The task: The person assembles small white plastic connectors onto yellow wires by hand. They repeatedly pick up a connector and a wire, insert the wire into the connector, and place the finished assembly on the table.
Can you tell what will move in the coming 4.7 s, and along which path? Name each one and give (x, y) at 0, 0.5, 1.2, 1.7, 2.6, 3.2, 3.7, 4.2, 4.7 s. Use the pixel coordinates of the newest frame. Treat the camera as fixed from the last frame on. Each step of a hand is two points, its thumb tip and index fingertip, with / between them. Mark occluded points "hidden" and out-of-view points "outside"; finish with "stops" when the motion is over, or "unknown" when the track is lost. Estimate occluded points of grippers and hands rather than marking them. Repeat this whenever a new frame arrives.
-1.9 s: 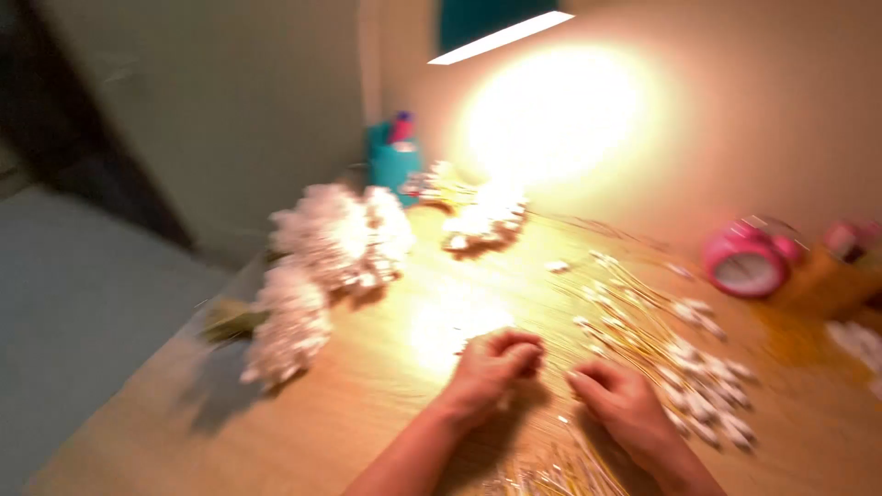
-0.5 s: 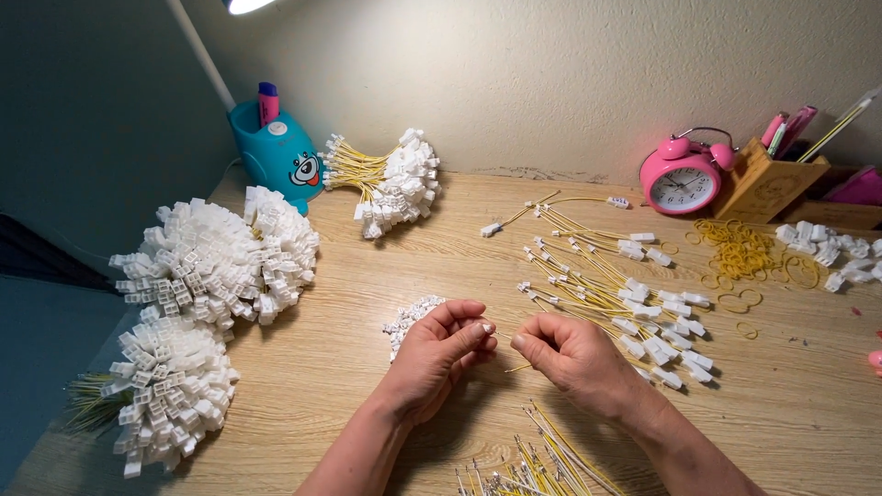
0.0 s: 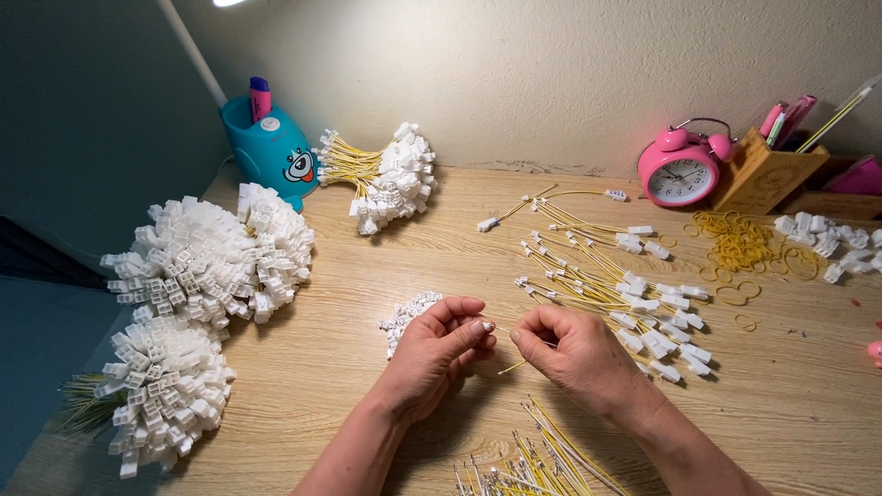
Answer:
yellow wire pair with white plug: (524, 350) (525, 351) (527, 351) (533, 351) (516, 331) stops
right hand: (517, 336)/(522, 350) (518, 335)/(525, 355) (518, 338)/(529, 359) (519, 337)/(527, 354) (514, 327)/(508, 333) (506, 337)/(510, 342) (509, 332)/(518, 342) stops

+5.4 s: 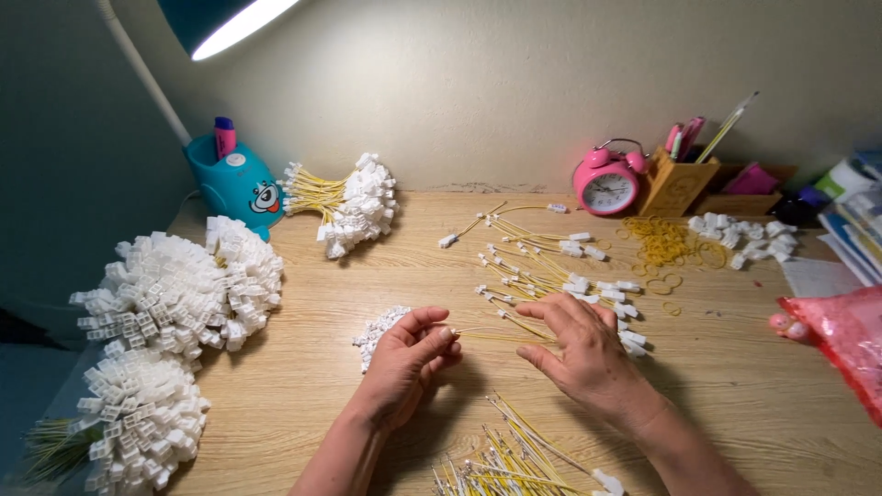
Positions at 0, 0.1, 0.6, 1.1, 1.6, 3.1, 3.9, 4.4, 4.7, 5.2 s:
yellow wire pair with white plug: (504, 339) (503, 342) (513, 346) (517, 351) (532, 336) (542, 323) stops
small white connector: (453, 332) (452, 331) (460, 333) (456, 332) (501, 316) (491, 307) stops
yellow wire pair with white plug: hidden hidden hidden hidden hidden hidden (540, 388) (540, 396) (521, 375) (469, 353)
left hand: (450, 334)/(444, 317) (449, 334)/(448, 319) (451, 338)/(460, 326) (451, 337)/(452, 326) (455, 339)/(453, 324) (479, 356)/(479, 331) (474, 347)/(474, 324) (523, 393)/(518, 405) (465, 365)/(453, 386) (464, 351)/(459, 370)
right hand: (521, 351)/(517, 313) (531, 356)/(529, 322) (552, 375)/(541, 368) (557, 375)/(558, 357) (577, 363)/(564, 345) (597, 403)/(592, 387) (582, 411)/(596, 409) (557, 411)/(568, 410) (570, 388)/(583, 387) (472, 357)/(470, 365)

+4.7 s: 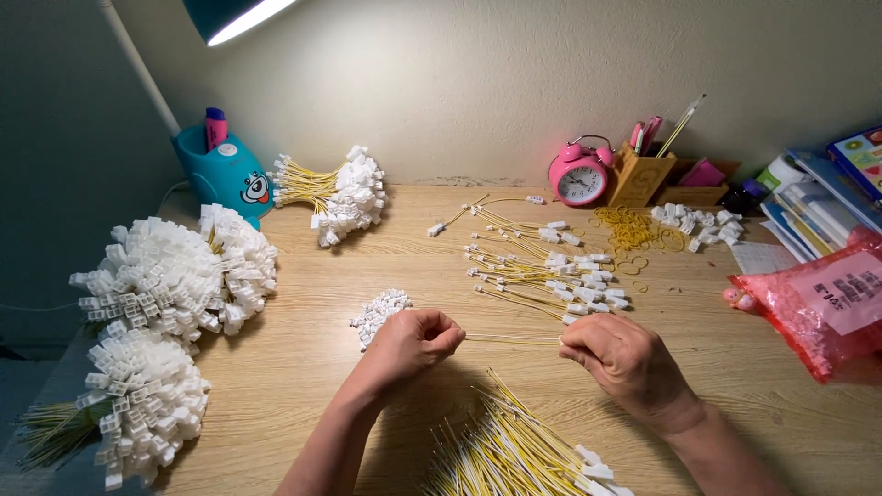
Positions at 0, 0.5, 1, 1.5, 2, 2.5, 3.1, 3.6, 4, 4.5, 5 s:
yellow wire pair with white plug: (513, 340) (464, 326) (467, 320) (466, 320) (464, 324) (468, 325) (467, 327) (471, 323) (475, 327) (483, 334) (483, 336)
small white connector: hidden hidden hidden hidden hidden hidden hidden (436, 304) (441, 308) (451, 314) (451, 318)
left hand: (461, 335)/(451, 354) (459, 324)/(454, 341) (460, 324)/(454, 321) (457, 318)/(456, 316) (455, 316)/(450, 317) (405, 314)/(405, 306) (422, 320)/(412, 319) (434, 303)/(435, 298) (436, 305)/(440, 300) (444, 313)/(446, 305) (448, 316)/(447, 306)
right hand: (557, 350)/(568, 347) (466, 329)/(464, 337) (468, 319)/(471, 328) (469, 319)/(470, 330) (469, 323)/(468, 321) (469, 322)/(466, 326) (469, 324)/(465, 328) (474, 319)/(470, 325) (472, 318)/(469, 328) (476, 326)/(476, 333) (479, 326)/(479, 333)

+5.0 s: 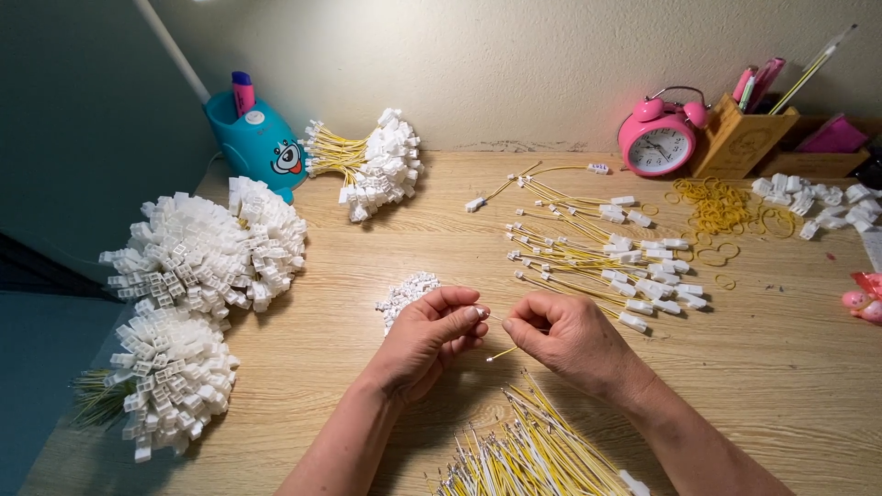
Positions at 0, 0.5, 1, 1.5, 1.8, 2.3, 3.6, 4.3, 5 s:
yellow wire pair with white plug: (514, 338) (514, 335) (508, 326) (497, 315) (502, 314) stops
right hand: (509, 326)/(509, 334) (508, 325)/(506, 330) (508, 312)/(500, 313) (497, 323)/(497, 324) (499, 317)/(500, 317) stops

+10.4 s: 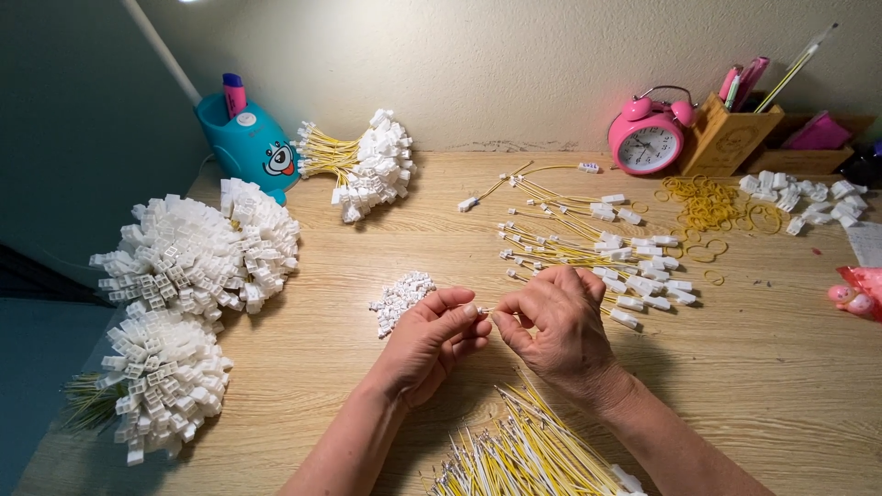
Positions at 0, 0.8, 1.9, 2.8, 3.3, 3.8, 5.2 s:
yellow wire pair with white plug: (499, 311) (500, 313) (543, 319) (543, 319) (543, 319) (543, 319) hidden
small white connector: (478, 310) (481, 310) (501, 275) stops
yellow wire pair with white plug: hidden hidden hidden (567, 392) (546, 389) (527, 354) (485, 315)
left hand: (473, 306)/(471, 295) (475, 306)/(472, 295) (514, 345)/(520, 332) (553, 389)/(544, 360) (538, 384)/(539, 392) (461, 351)/(454, 372) (468, 318)/(465, 321)
right hand: (494, 310)/(503, 318) (492, 312)/(499, 318) (602, 425)/(605, 414) (586, 403)/(599, 410) (552, 407)/(563, 406) (587, 364)/(595, 367) (490, 312)/(496, 324)

